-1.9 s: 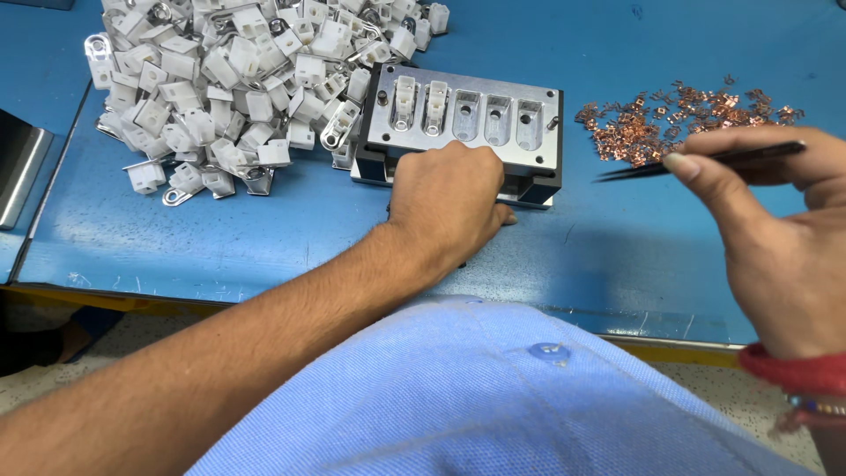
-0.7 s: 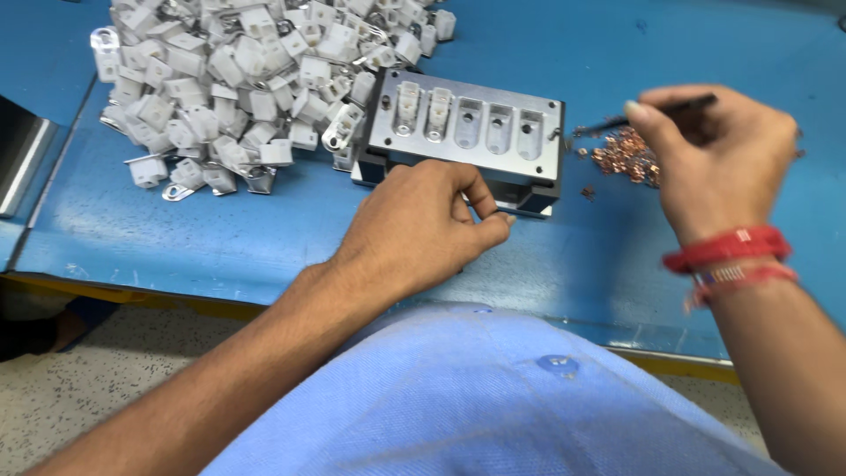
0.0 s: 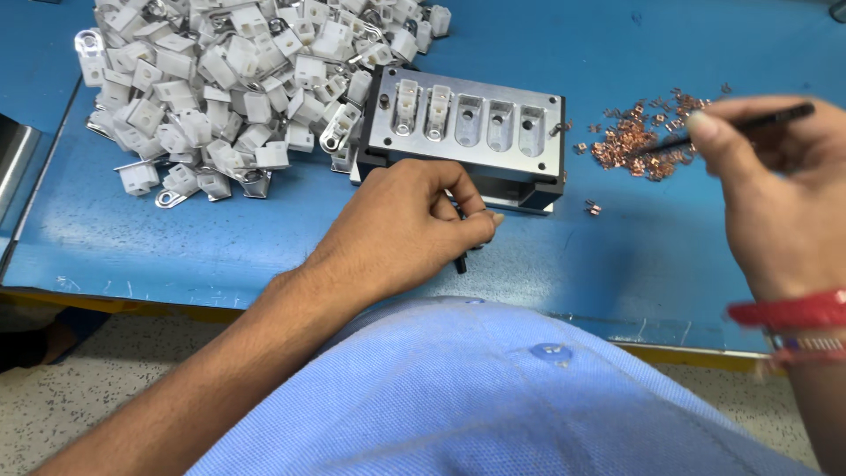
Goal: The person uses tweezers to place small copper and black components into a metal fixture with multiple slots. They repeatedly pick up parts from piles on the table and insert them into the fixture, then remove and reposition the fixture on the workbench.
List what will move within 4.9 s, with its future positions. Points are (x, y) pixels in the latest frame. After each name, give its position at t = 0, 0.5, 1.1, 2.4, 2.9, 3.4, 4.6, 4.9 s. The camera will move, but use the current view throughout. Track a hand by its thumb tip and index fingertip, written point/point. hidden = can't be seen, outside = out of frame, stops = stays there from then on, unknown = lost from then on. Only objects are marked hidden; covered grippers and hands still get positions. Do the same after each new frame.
black tweezers: (720, 132) (671, 175) (665, 122) (724, 149) (714, 165) (679, 203) (638, 222) (641, 224)
left hand: (486, 230)/(468, 230) (492, 243)/(474, 246) (511, 254)/(487, 257) (522, 276)/(503, 276) (529, 284)/(509, 283) (526, 288)/(505, 288) stops
right hand: (690, 117)/(706, 113) (663, 160)/(673, 151) (630, 115)/(640, 110) (699, 144)/(712, 136) (703, 159)/(715, 146) (618, 222)/(642, 198) (580, 245)/(590, 224) (583, 244)/(592, 230)

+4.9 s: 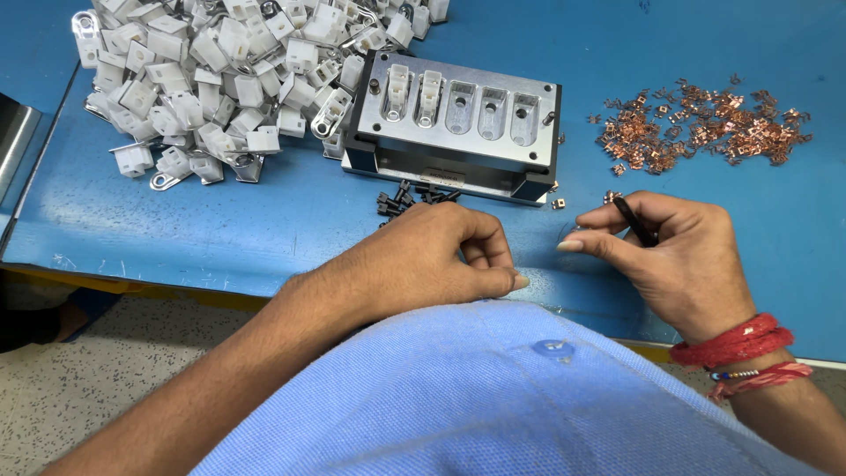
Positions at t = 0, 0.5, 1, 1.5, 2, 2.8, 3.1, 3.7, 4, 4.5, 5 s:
black tweezers: (636, 222) (625, 215) (659, 196) (714, 185) (670, 217) (619, 210) (665, 232) (647, 251) (647, 276) (593, 248) (548, 190)
small copper clip: hidden hidden hidden hidden hidden hidden hidden (591, 251) (588, 259) (540, 241) hidden
left hand: (511, 287)/(492, 285) (503, 287)/(487, 288) (492, 288)/(480, 285) (499, 292)/(485, 290) (501, 294)/(488, 289) (490, 299)/(480, 291) (490, 295)/(480, 288) (507, 298)/(497, 287) (522, 302)/(506, 292) (515, 219)/(507, 233) (476, 171)/(469, 211)
right hand: (576, 241)/(586, 227) (595, 213)/(599, 181) (605, 194)/(626, 192) (676, 171)/(668, 170) (620, 234)/(627, 203) (569, 215)/(587, 210) (608, 226)/(621, 221) (599, 258)/(605, 244) (585, 281)/(603, 255) (538, 259)/(538, 227) (487, 196)/(493, 174)

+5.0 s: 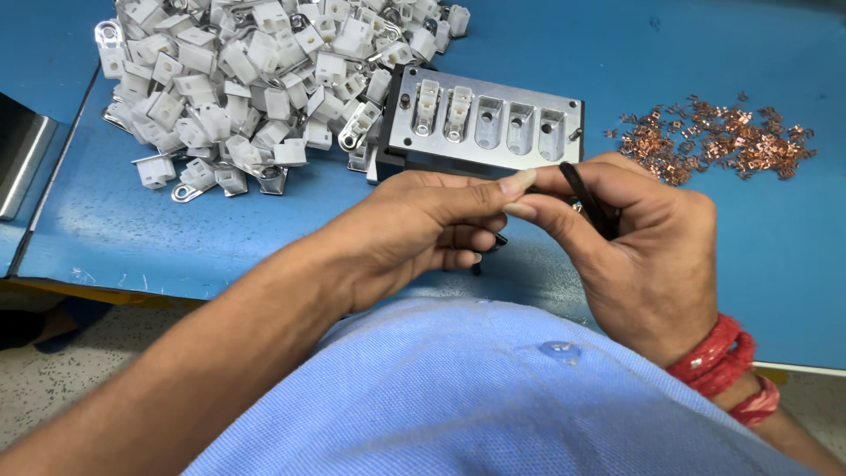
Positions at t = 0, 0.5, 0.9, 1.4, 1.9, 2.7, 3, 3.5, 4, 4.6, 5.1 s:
black tweezers: (588, 204) (575, 228) (639, 243) (653, 152) (575, 217) (677, 171) (751, 146) (620, 139) (652, 214) (562, 209) (631, 194)
white plastic housing with metal tab: (423, 44) (439, 69) (454, 92) (477, 129) (487, 176) (500, 182) (499, 102) (500, 115) stops
small black plastic pin: hidden (502, 233) (563, 244) (555, 156) (490, 172) hidden hidden hidden hidden hidden hidden
small black plastic pin: hidden hidden hidden hidden hidden hidden hidden hidden hidden (472, 215) (543, 207)
small copper clip: hidden hidden hidden hidden hidden hidden hidden hidden (578, 210) (489, 218) hidden
left hand: (514, 184)/(502, 223) (454, 36)/(422, 32) (459, 12)/(428, 9) (460, 101)/(497, 86) (521, 188)/(519, 173) (512, 199)/(523, 163) (507, 118)/(491, 72) (449, 165)/(439, 136) (417, 263)/(412, 242) (445, 223)/(446, 231) (547, 193)/(541, 212)
right hand: (526, 209)/(531, 187) (516, 251)/(516, 230) (580, 262)/(577, 243) (576, 175)/(579, 161) (560, 213)/(550, 204) (594, 190)/(625, 157) (671, 147)/(709, 124) (599, 152)/(597, 132) (592, 221)/(603, 218) (499, 236)/(505, 202) (562, 211)/(571, 174)

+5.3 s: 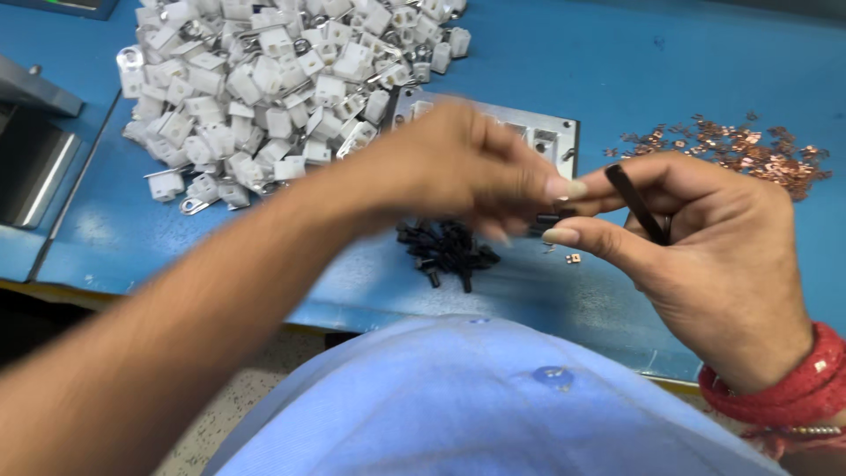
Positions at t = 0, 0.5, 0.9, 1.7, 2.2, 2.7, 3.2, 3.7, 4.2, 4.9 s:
black tweezers: (640, 209) (642, 234) (652, 105) (580, 219) (658, 172) (709, 133) (669, 176) (597, 185) (590, 192) (627, 203)
white plastic housing with metal tab: hidden hidden (567, 113) (507, 190) (496, 185) (498, 132) (501, 139) stops
small black plastic pin: (547, 219) (567, 243) hidden hidden hidden hidden hidden hidden hidden hidden
left hand: (546, 179)/(537, 175) (497, 24)/outside (572, 128)/(568, 99) (528, 210)/(532, 181) (506, 212)/(509, 187) (516, 145)/(502, 95) (376, 179)/(367, 156) (399, 253)/(379, 243) (415, 285)/(414, 254) (421, 265)/(412, 242)
right hand: (574, 226)/(581, 188) (592, 242)/(587, 222) (582, 124)/(604, 105) (562, 232)/(554, 220) (579, 191)/(601, 164) (684, 141)/(705, 128) (642, 191)/(627, 200) (575, 208)/(584, 211) (568, 223)/(573, 213) (588, 218)/(600, 219)

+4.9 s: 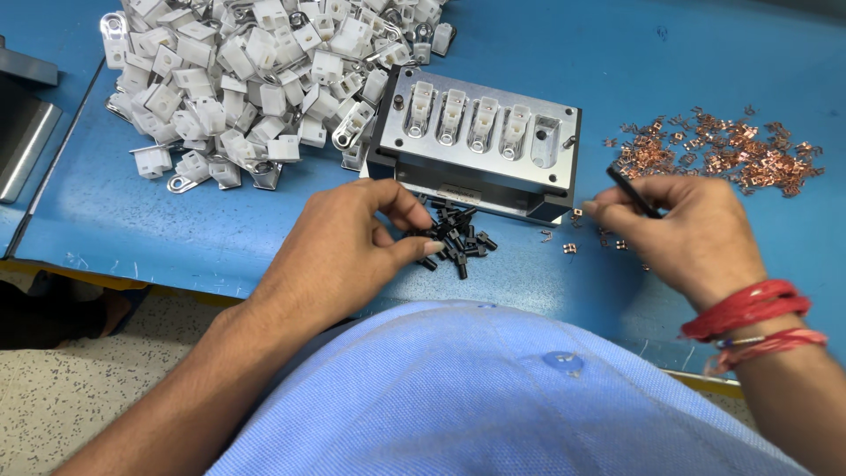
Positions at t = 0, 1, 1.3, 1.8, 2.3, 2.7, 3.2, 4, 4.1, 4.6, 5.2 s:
black tweezers: (637, 197) (589, 153) (628, 150) (666, 207) (693, 181) (693, 163) (727, 198) (603, 169) (584, 186) (699, 165) (612, 184)
white plastic housing with metal tab: hidden hidden hidden hidden (558, 48) (608, 90) (625, 30) (500, 174) (505, 187) (500, 198) (502, 208)
small black plastic pin: hidden hidden hidden (587, 214) (608, 181) (614, 166) (643, 194) hidden hidden hidden hidden
small copper clip: (579, 212) hidden hidden hidden hidden hidden hidden hidden hidden (508, 199) hidden
left hand: (431, 253)/(421, 229) (512, 155)/(507, 160) (554, 164)/(543, 166) (460, 38)/(466, 25) (553, 48)/(532, 42) (559, 75)/(556, 35) (624, 71)/(610, 24) (540, 214)/(560, 166) (531, 215)/(542, 172) (513, 221)/(521, 203) (518, 239)/(530, 206)
right hand: (597, 211)/(609, 213) (534, 176)/(536, 152) (573, 178)/(571, 153) (604, 239)/(605, 218) (626, 203)/(628, 188) (629, 186)/(635, 175) (656, 217)/(659, 208) (551, 184)/(555, 200) (556, 197)/(547, 210) (660, 171)/(668, 163) (579, 201)/(590, 185)

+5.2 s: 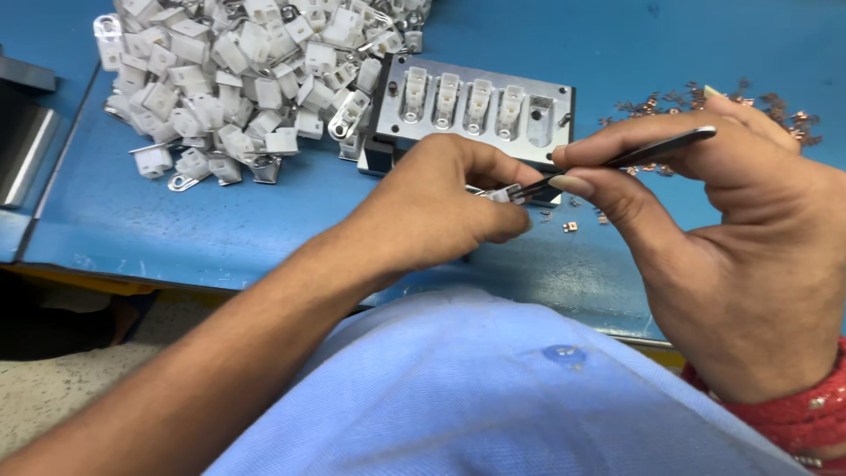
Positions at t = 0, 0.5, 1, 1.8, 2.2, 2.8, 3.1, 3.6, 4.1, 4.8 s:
black tweezers: (615, 163) (625, 128) (602, 137) (592, 147) (592, 231) (557, 254) (559, 256) (564, 257) (580, 271) (600, 277)
white plastic housing with metal tab: (502, 194) (504, 181) (559, 142) (539, 126) stops
left hand: (519, 225)/(530, 192) (527, 215)/(527, 144) (485, 253)/(479, 225) (400, 239)/(387, 199) (387, 223)/(376, 211) (393, 242)/(376, 213) (393, 241)/(376, 213) (390, 251)/(394, 216) (403, 271)/(398, 247) (466, 221)/(451, 209)
right hand: (581, 182)/(593, 164) (588, 140)/(568, 121) (540, 159)/(564, 127) (539, 158)/(572, 112) (535, 227)/(564, 210) (520, 233)/(553, 236) (526, 231)/(565, 251) (531, 239)/(563, 247) (541, 264)/(566, 254) (561, 262)/(566, 232)

